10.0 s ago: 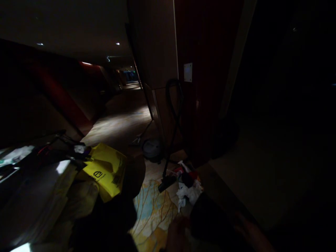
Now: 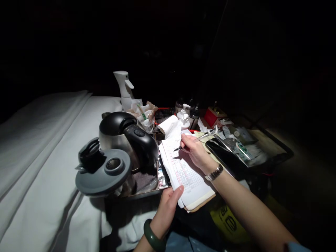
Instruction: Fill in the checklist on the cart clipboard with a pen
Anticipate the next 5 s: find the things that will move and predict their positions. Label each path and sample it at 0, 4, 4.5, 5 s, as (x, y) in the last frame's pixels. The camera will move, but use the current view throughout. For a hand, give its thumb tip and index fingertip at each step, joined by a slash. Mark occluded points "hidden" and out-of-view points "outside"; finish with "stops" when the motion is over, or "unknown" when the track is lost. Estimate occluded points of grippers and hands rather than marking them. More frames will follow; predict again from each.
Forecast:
pen on a string: (187, 144) (212, 184) (211, 184) (208, 185)
right hand: (180, 134)/(181, 147) (190, 158)/(194, 161) stops

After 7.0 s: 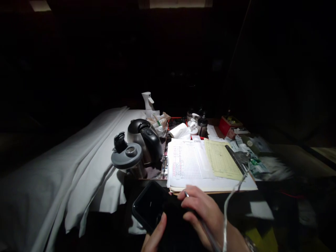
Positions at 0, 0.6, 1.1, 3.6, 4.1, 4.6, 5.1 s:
pen on a string: (202, 223) (224, 207) (193, 142) (183, 145) stops
black smartphone: (160, 213) (155, 234) (159, 218) (162, 192) stops
left hand: (161, 211)/(167, 201) (142, 217)/(162, 208) (138, 194)/(168, 197) (154, 170)/(170, 173) stops
right hand: (186, 218)/(182, 208) (214, 203)/(208, 199) (199, 128)/(188, 143) (174, 144)/(177, 147) (175, 145)/(178, 148) (175, 145)/(179, 147) (173, 144)/(176, 147)

